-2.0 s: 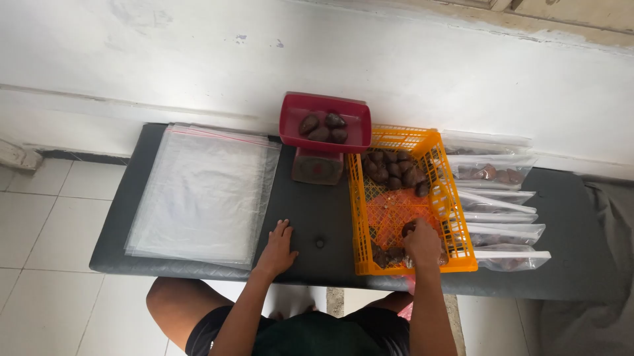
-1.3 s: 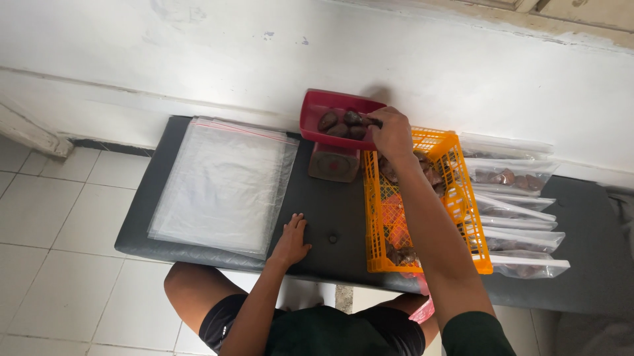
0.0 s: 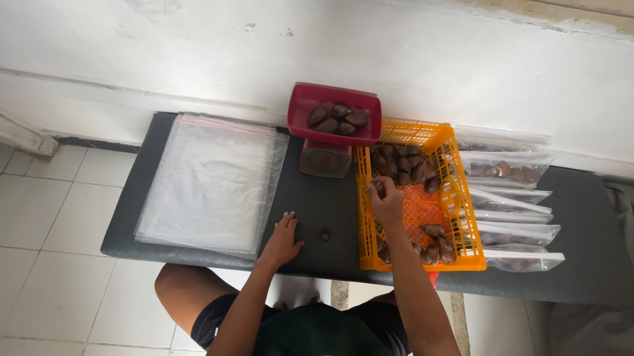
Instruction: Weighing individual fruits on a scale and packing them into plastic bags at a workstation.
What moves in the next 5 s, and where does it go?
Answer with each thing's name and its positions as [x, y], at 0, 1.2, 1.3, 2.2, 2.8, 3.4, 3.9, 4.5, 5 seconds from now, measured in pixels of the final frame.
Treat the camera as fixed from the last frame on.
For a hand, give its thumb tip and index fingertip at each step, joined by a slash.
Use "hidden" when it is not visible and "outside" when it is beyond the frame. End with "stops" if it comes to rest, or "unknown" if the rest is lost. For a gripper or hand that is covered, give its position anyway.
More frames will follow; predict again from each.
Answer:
clear plastic zip bag: [211, 185] [201, 188] [183, 188] [237, 191] [244, 188] stops
left hand: [302, 242]/[298, 222] [154, 186]/[163, 183] [131, 192]/[153, 175] [277, 198]/[270, 180] [277, 238]/[280, 235] [258, 239]/[265, 236] [288, 243]/[287, 241] [280, 239]/[283, 240] [278, 242]/[282, 237]
right hand: [370, 185]/[372, 184] [327, 186]/[333, 168] [297, 197]/[310, 156] [290, 227]/[288, 228] [287, 228]/[291, 233] stops

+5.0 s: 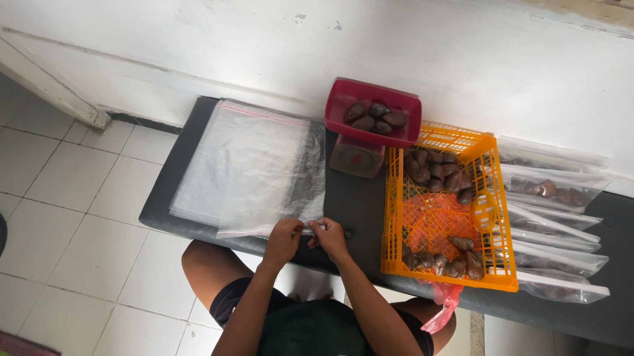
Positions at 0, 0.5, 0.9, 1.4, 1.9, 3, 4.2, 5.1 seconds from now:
clear plastic zip bag: [273, 179] [273, 180] [273, 179] [274, 180] [277, 177] [285, 182] [285, 200] [284, 179]
left hand: [299, 233]/[303, 229] [296, 231]/[302, 228] [277, 230]/[284, 224] [282, 224]/[284, 221] [230, 225]/[223, 222] [236, 223]/[229, 224] [232, 229]/[232, 235] [224, 214]/[224, 209]
right hand: [308, 221]/[311, 227] [307, 222]/[311, 227] [308, 223]/[311, 227] [292, 235]/[314, 201] [336, 219]/[333, 211] [342, 210]/[342, 207] [343, 207]/[346, 201] [351, 200]/[349, 197]

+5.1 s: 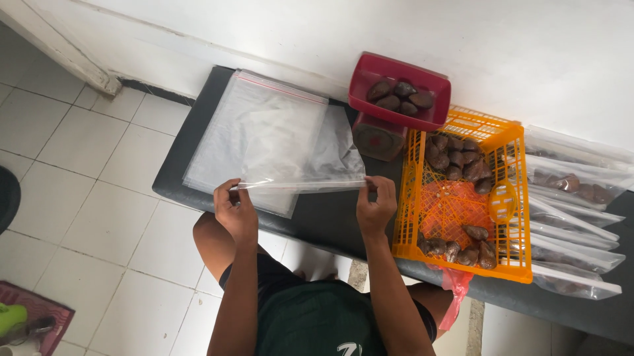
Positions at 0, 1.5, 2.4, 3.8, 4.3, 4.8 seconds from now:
clear plastic zip bag: [301, 155] [303, 169] [314, 162] [306, 184] [305, 185] [312, 178]
left hand: [238, 187]/[238, 182] [255, 200]/[243, 190] [257, 191]/[256, 186] [254, 196]/[247, 191] [241, 197]/[232, 191] [245, 192]/[235, 181]
right hand: [368, 181]/[367, 177] [361, 197]/[368, 180] [377, 185]/[373, 178] [373, 195]/[376, 186] [372, 194]/[377, 183] [373, 186]/[381, 174]

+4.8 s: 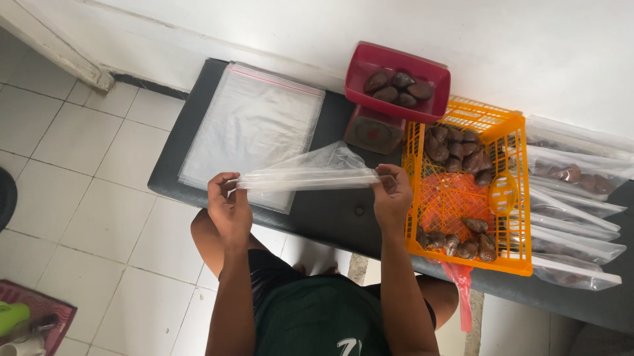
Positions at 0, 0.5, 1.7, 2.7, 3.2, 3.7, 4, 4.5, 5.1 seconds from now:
clear plastic zip bag: [309, 172] [306, 166] [293, 170] [303, 160] [298, 163] [297, 178] [293, 190] [291, 174] [295, 180]
left hand: [241, 188]/[231, 177] [229, 172]/[225, 170] [252, 212]/[250, 206] [250, 183]/[246, 171] [246, 194]/[243, 186] [249, 202]/[249, 195] [239, 208]/[233, 193] [236, 193]/[228, 188] [239, 186]/[240, 173]
right hand: [372, 179]/[379, 167] [387, 164]/[381, 159] [353, 200]/[356, 193] [359, 186]/[362, 172] [356, 195]/[356, 188] [351, 197]/[351, 188] [349, 206]/[352, 191] [344, 195]/[348, 184] [341, 197]/[356, 179]

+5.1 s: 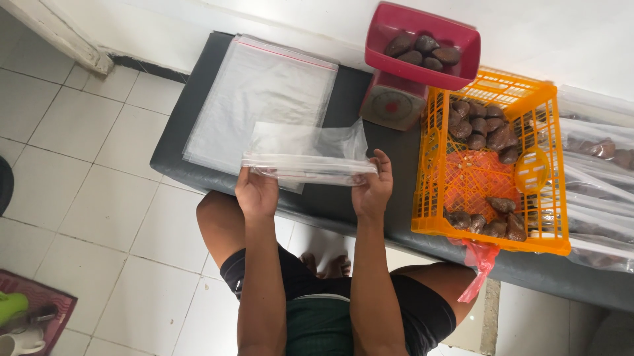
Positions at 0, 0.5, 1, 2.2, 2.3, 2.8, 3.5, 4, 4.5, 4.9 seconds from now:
clear plastic zip bag: [309, 155] [310, 152] [310, 146] [319, 159] [320, 158] [312, 147] [320, 153] [319, 179] [322, 170] [330, 173]
left hand: [249, 162]/[250, 149] [247, 169]/[245, 156] [261, 178]/[255, 160] [269, 177]/[256, 159] [268, 171]/[258, 157] [249, 165]/[244, 155] [265, 171]/[265, 163] [263, 175]/[257, 171] [278, 178]/[276, 159] [285, 191]/[288, 168]
right hand: [360, 172]/[376, 152] [375, 172]/[372, 162] [367, 174]/[370, 164] [375, 178]/[386, 156] [377, 176]/[387, 156] [383, 163]/[385, 156] [378, 170]/[376, 162] [386, 182]/[393, 175] [377, 177]/[370, 178] [379, 170]/[369, 173]

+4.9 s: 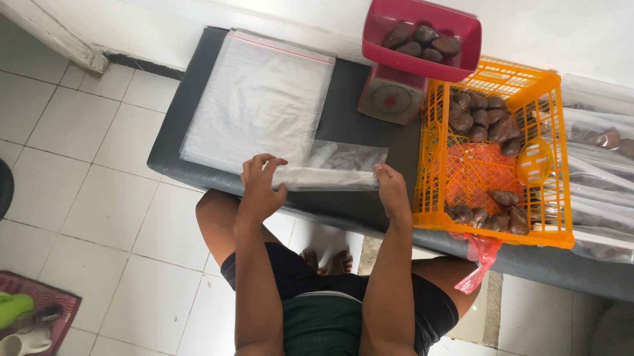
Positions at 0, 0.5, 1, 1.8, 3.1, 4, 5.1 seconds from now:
clear plastic zip bag: [329, 169] [335, 171] [336, 159] [335, 165] [321, 153] [339, 156] [331, 164]
left hand: [283, 188]/[286, 165] [295, 190]/[297, 172] [277, 168]/[276, 167] [287, 165]/[286, 159] [262, 162]/[255, 164] [276, 170]/[272, 163] [276, 164]/[274, 154]
right hand: [379, 165]/[369, 169] [365, 187]/[369, 172] [389, 168]/[391, 158] [375, 172]/[378, 155] [383, 161]/[389, 163] [392, 164]/[396, 158] [384, 177]/[391, 163]

